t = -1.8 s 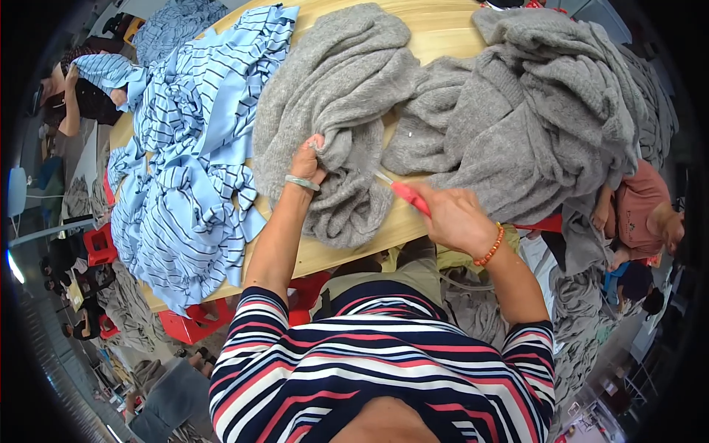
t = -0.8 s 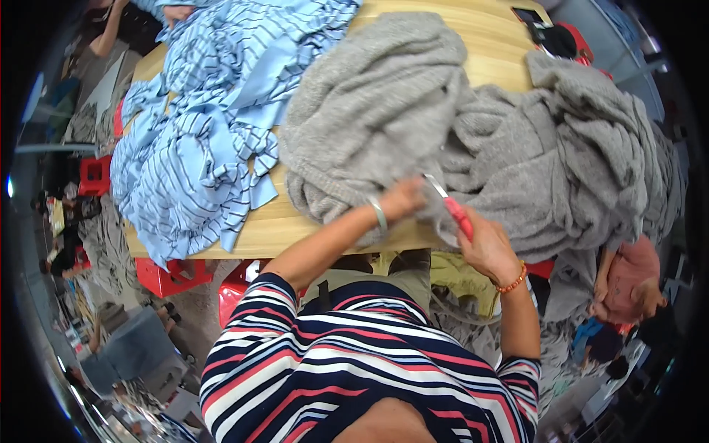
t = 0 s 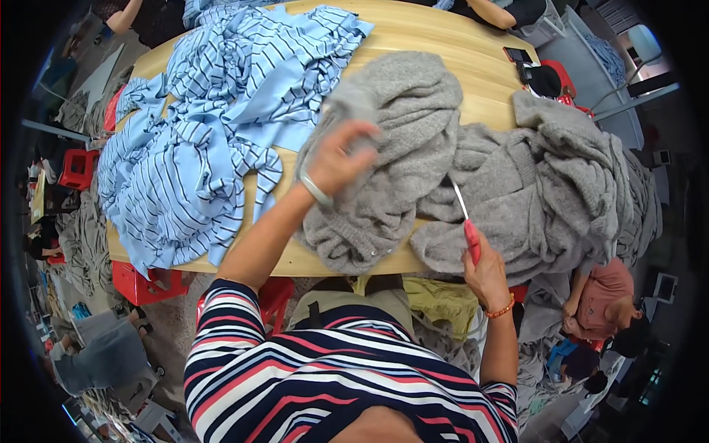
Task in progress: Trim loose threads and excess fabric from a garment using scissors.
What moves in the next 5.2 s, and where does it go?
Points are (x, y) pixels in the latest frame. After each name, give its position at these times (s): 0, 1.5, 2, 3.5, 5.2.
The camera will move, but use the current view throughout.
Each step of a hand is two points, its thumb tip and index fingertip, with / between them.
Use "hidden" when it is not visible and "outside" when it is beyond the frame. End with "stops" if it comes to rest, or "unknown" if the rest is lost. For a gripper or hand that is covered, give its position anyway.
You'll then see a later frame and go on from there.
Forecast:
red-handled thread trimmer: (470, 230) (454, 223) (426, 180) hidden (451, 209)
gray knit cardigan: (384, 153) (370, 153) (369, 154) (578, 177) (550, 153)
left hand: (368, 162)/(368, 142) (368, 190)/(379, 182) (373, 199)/(382, 194) (550, 270)/(585, 245) (349, 214)/(333, 180)
right hand: (469, 251)/(471, 224) (469, 236)/(459, 217) (440, 194)/(438, 185) (627, 211)/(644, 193) (452, 231)/(453, 200)

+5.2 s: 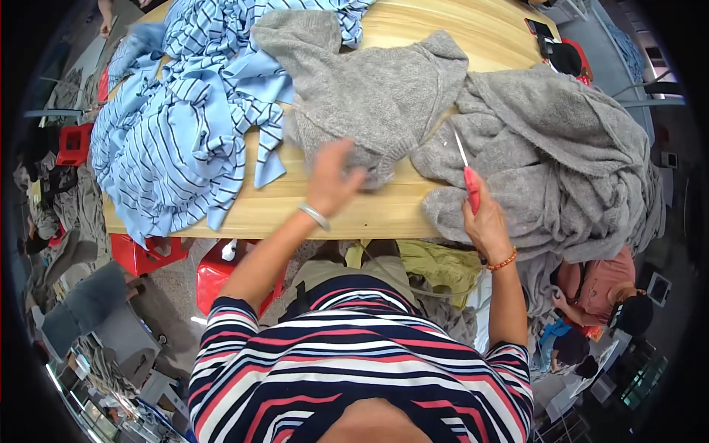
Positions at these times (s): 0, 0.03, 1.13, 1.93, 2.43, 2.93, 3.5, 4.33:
red-handled thread trimmer: (470, 178) (469, 178) (513, 72) (398, 185) (376, 198) (433, 155) (450, 184) (441, 153)
gray knit cardigan: (366, 100) (366, 100) (393, 132) (371, 128) (367, 120) (394, 118) (387, 123) (386, 119)
left hand: (361, 174)/(346, 138) (372, 181)/(364, 144) (390, 224)/(391, 199) (351, 215)/(339, 189) (304, 193)/(293, 191) (318, 70)/(310, 66) (387, 134)/(366, 103) (375, 166)/(361, 157)
right hand: (469, 201)/(473, 170) (468, 200)/(472, 168) (491, 88)/(501, 52) (413, 196)/(396, 166) (394, 214)/(380, 185) (432, 181)/(428, 153) (453, 200)/(451, 179) (444, 170)/(440, 148)

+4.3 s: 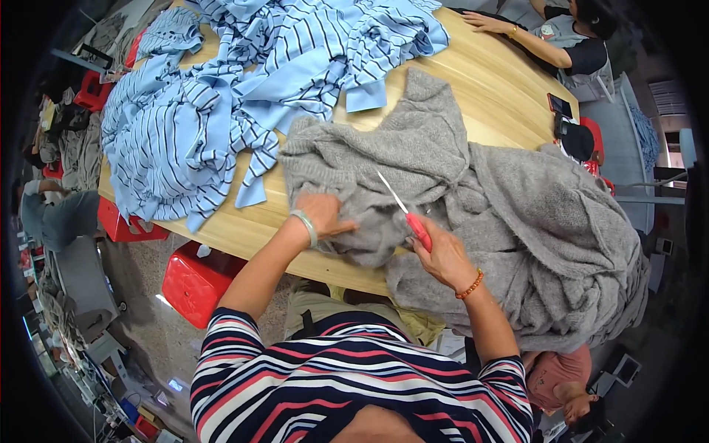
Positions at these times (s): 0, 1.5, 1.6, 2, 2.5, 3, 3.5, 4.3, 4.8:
red-handled thread trimmer: (414, 224) (544, 93) (522, 89) (433, 162) (460, 173) (434, 251) (378, 290) (379, 283) (414, 288)
gray knit cardigan: (374, 172) (389, 199) (376, 195) (355, 195) (355, 202) (355, 199) (354, 194) (342, 198) (366, 193)
left hand: (350, 217)/(340, 204) (270, 172)/(282, 170) (262, 175)/(269, 173) (319, 171)/(310, 146) (307, 224)/(318, 207) (368, 202)/(365, 187) (362, 201)/(365, 197) (334, 231)/(327, 200) (316, 223)/(327, 209)
right hand: (412, 241)/(415, 218) (514, 112)/(518, 99) (497, 109)/(501, 98) (425, 186)/(435, 165) (447, 189)/(459, 171) (427, 265)/(437, 242) (376, 308)/(381, 286) (372, 298)/(383, 278) (406, 303)/(419, 288)

